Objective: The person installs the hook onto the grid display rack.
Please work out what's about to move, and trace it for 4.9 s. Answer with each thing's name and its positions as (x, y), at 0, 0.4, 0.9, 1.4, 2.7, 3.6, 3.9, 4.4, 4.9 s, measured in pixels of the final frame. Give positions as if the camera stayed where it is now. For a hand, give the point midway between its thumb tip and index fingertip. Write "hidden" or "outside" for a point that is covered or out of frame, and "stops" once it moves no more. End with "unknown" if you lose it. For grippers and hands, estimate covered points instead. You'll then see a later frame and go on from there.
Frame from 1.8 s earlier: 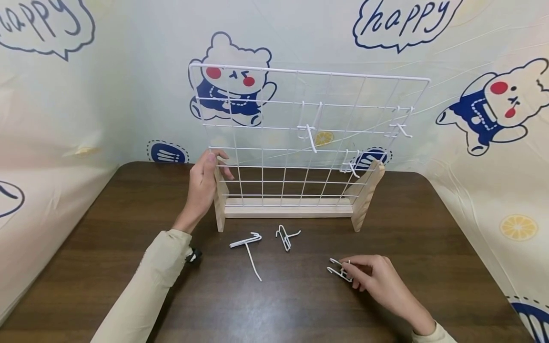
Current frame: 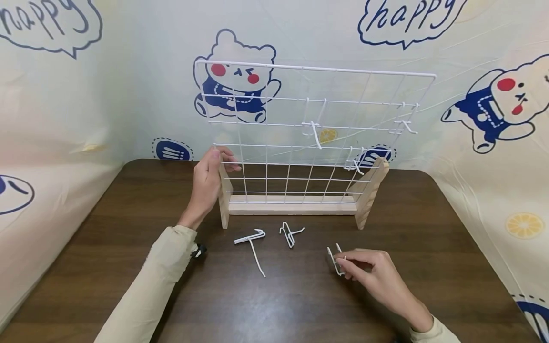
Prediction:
short white wire hook: (336, 261) (330, 253) (321, 238) (316, 225) (303, 194) (302, 186) stops
right hand: (331, 263) (322, 256) (314, 242) (309, 227) (295, 197) (294, 190) (290, 201) (295, 211) (294, 218)

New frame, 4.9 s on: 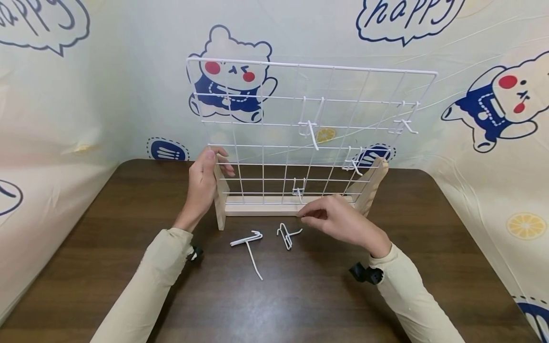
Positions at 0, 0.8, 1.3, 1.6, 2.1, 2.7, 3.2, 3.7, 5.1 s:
right hand: (291, 220) (288, 234) (287, 237) (289, 237) (288, 235) (279, 243) (278, 240) (277, 237) (271, 235)

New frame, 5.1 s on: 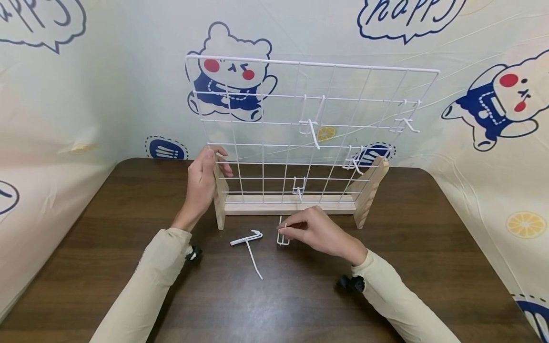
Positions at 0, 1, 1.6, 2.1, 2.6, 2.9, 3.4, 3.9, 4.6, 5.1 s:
short white wire hook: (283, 232) (284, 228) (285, 226) (284, 219) (281, 211) (274, 201) (256, 190) (250, 186) (254, 186) (255, 188)
right hand: (271, 234) (273, 229) (275, 226) (274, 223) (271, 216) (264, 208) (245, 198) (237, 190) (239, 201) (237, 211)

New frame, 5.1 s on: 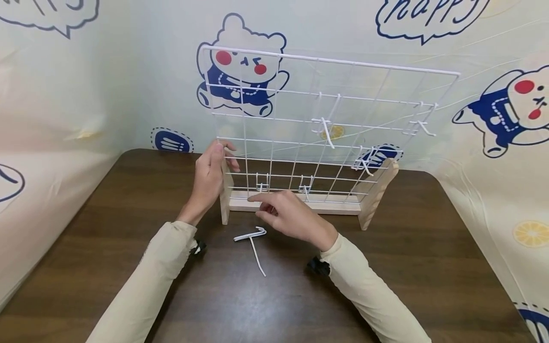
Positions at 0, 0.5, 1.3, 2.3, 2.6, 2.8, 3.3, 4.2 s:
long white wire hook: (252, 241) (252, 241) (252, 242) (248, 245) (248, 252) (247, 252) (247, 260) (261, 270)
right hand: (244, 207) (243, 218) (248, 246) (261, 263) (266, 264) (266, 260) (260, 256) (252, 270)

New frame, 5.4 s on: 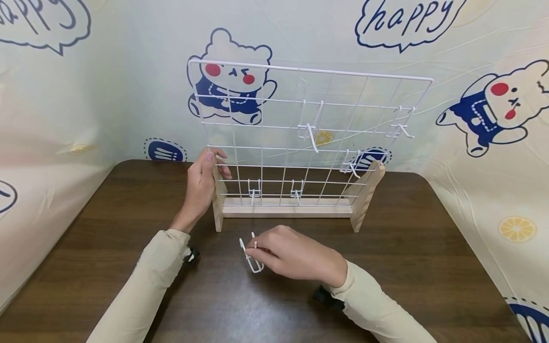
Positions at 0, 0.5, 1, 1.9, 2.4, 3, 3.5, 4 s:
long white wire hook: (252, 253) (252, 229) (256, 195) (254, 146) (251, 125) (250, 110) (246, 120) (244, 121)
right hand: (243, 258) (242, 235) (252, 200) (246, 152) (241, 131) (240, 117) (226, 130) (239, 163)

